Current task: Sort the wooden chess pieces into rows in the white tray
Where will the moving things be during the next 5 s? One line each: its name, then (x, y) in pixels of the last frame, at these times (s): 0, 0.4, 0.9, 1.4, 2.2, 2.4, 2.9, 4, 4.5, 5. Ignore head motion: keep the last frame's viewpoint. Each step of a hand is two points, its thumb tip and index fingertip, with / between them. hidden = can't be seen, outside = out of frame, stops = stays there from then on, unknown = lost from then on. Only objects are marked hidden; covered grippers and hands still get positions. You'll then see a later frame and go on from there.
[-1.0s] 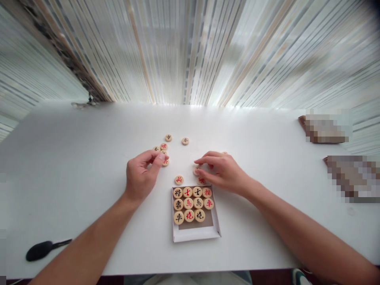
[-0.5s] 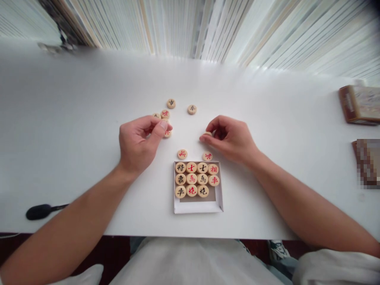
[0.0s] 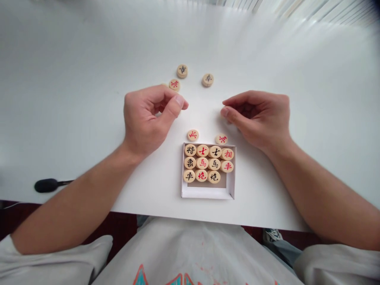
round wooden chess piece with red 兵: hidden hidden hidden hidden (263, 107) (263, 107) (257, 113) (262, 147) (248, 152) (249, 158)
left hand: (185, 98)/(186, 113) (185, 102)/(187, 115) (183, 102)/(188, 115) (187, 102)/(187, 109) (154, 76)/(162, 81) (155, 79)/(161, 80) (150, 75)/(156, 79) (244, 150)/(246, 147) (244, 152)/(244, 141) (244, 166)/(241, 148)
right hand: (222, 111)/(221, 109) (220, 115)/(218, 112) (217, 115)/(216, 112) (216, 116)/(211, 117) (275, 68)/(260, 76) (287, 76)/(282, 71) (250, 118)/(257, 116) (252, 156)/(251, 150) (244, 151)/(242, 137) (235, 171)/(236, 149)

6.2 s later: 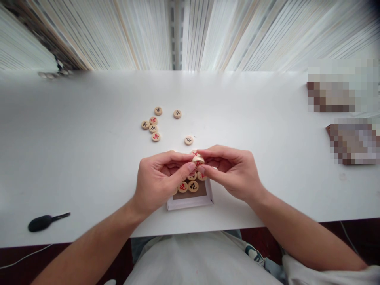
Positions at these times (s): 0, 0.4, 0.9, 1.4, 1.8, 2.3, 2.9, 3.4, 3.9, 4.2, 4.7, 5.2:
round wooden chess piece with red 兵: (198, 162) (199, 162) (199, 163) (200, 163) (202, 167) (203, 169) (200, 166) (204, 171) (208, 193) (204, 190) (203, 187) (203, 187)
left hand: (199, 166)/(197, 158) (198, 168)/(197, 157) (196, 168)/(198, 160) (198, 171)/(202, 156) (203, 178)/(211, 162) (200, 176)/(206, 161) (194, 167)/(199, 161) (202, 172)/(201, 165) (167, 168)/(170, 161) (154, 175)/(158, 171) (153, 175)/(156, 171) (151, 173)/(156, 170)
right hand: (199, 170)/(197, 154) (197, 171)/(195, 155) (202, 165)/(191, 169) (199, 168)/(198, 161) (196, 176)/(203, 171) (202, 176)/(192, 165) (200, 175)/(196, 162) (202, 176)/(197, 170) (210, 197)/(209, 195) (206, 192)/(205, 190) (206, 191)/(205, 192) (212, 188)/(208, 189)

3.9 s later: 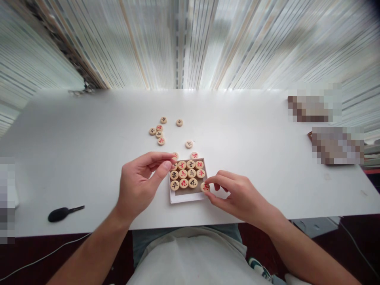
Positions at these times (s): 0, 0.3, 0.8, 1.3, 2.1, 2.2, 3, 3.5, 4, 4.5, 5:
round wooden chess piece with red 兵: (195, 155) (195, 155) (195, 155) (195, 155) (195, 155) (195, 155) (195, 155) (196, 152) (193, 144) (181, 146) (179, 144)
left hand: (172, 161)/(174, 157) (161, 170)/(163, 167) (159, 171)/(161, 168) (158, 170)/(161, 167) (174, 145)/(175, 144) (173, 140)/(174, 139) (166, 139)/(167, 139) (170, 142)/(172, 143) (174, 145)/(176, 145) (179, 145)/(181, 146) (181, 148)/(180, 145)
right hand: (207, 190)/(206, 189) (204, 188)/(203, 187) (204, 187)/(203, 189) (208, 183)/(206, 185) (200, 137)/(199, 141) (199, 140)/(198, 142) (198, 155)/(201, 154) (199, 153)/(198, 152) (191, 146)/(192, 146) (177, 148)/(174, 141) (174, 149)/(180, 149)

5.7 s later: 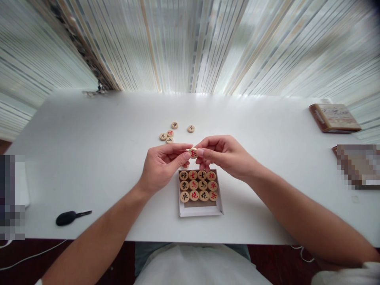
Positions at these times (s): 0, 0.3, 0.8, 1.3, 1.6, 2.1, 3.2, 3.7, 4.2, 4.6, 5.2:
round wooden chess piece with red 兵: (194, 153) (194, 151) (197, 156) (198, 156) (196, 156) (198, 159) (195, 152) (195, 153) (197, 158) (197, 159) (198, 162)
left hand: (194, 156)/(194, 146) (198, 163)/(195, 145) (200, 166)/(200, 149) (202, 168)/(200, 153) (200, 166)/(198, 150) (198, 169)/(199, 153) (195, 160)/(191, 149) (198, 165)/(194, 151) (201, 173)/(198, 152) (202, 174)/(200, 160) (201, 173)/(197, 160)
right hand: (194, 154)/(194, 156) (195, 151)/(194, 156) (191, 166)/(198, 158) (193, 161)/(199, 163) (194, 164)/(197, 161) (193, 166)/(198, 166) (197, 156)/(190, 149) (196, 152)/(195, 163) (195, 148)/(196, 168) (189, 164)/(201, 176) (192, 170)/(202, 175)

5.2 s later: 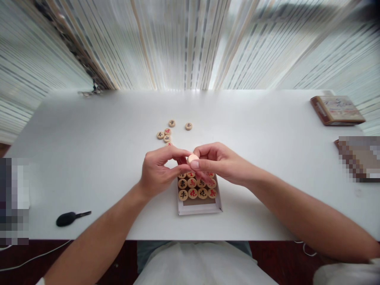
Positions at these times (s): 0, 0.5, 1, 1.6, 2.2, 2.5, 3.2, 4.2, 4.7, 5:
round wooden chess piece with red 兵: (193, 160) (195, 162) (194, 162) (193, 160) (199, 162) (206, 170) (218, 191) (214, 193) stops
left hand: (197, 172)/(194, 158) (198, 175)/(197, 158) (198, 175)/(198, 159) (195, 172)/(194, 155) (193, 165)/(198, 163) (199, 172)/(202, 170) stops
right hand: (187, 169)/(198, 173) (191, 167)/(200, 176) (190, 169)/(202, 176) (195, 171)/(195, 173) (196, 172)/(191, 161) (205, 183)/(201, 167) (220, 197)/(218, 194) (217, 198)/(215, 196) stops

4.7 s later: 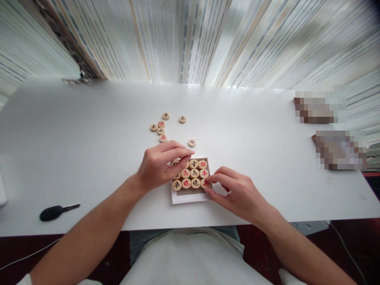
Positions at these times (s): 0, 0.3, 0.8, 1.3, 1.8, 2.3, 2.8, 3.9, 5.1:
round wooden chess piece with black 卒: (192, 142) (192, 142) (192, 142) (192, 142) (192, 142) (192, 142) (192, 142) (192, 142) (185, 145)
left hand: (189, 156)/(195, 156) (188, 156)/(194, 156) (176, 143)/(182, 143) (161, 131)/(164, 129) (161, 130)/(164, 128) (153, 126)/(159, 123) (163, 137)/(162, 136) (162, 137)/(162, 137) (184, 145)/(186, 147)
right hand: (208, 187)/(205, 185) (209, 187)/(206, 183) (213, 138)/(214, 141) (198, 129)/(196, 133) (197, 131)/(195, 134) (197, 132)/(196, 135) (197, 132)/(195, 135) (196, 139)/(191, 135) (183, 151)/(185, 147)

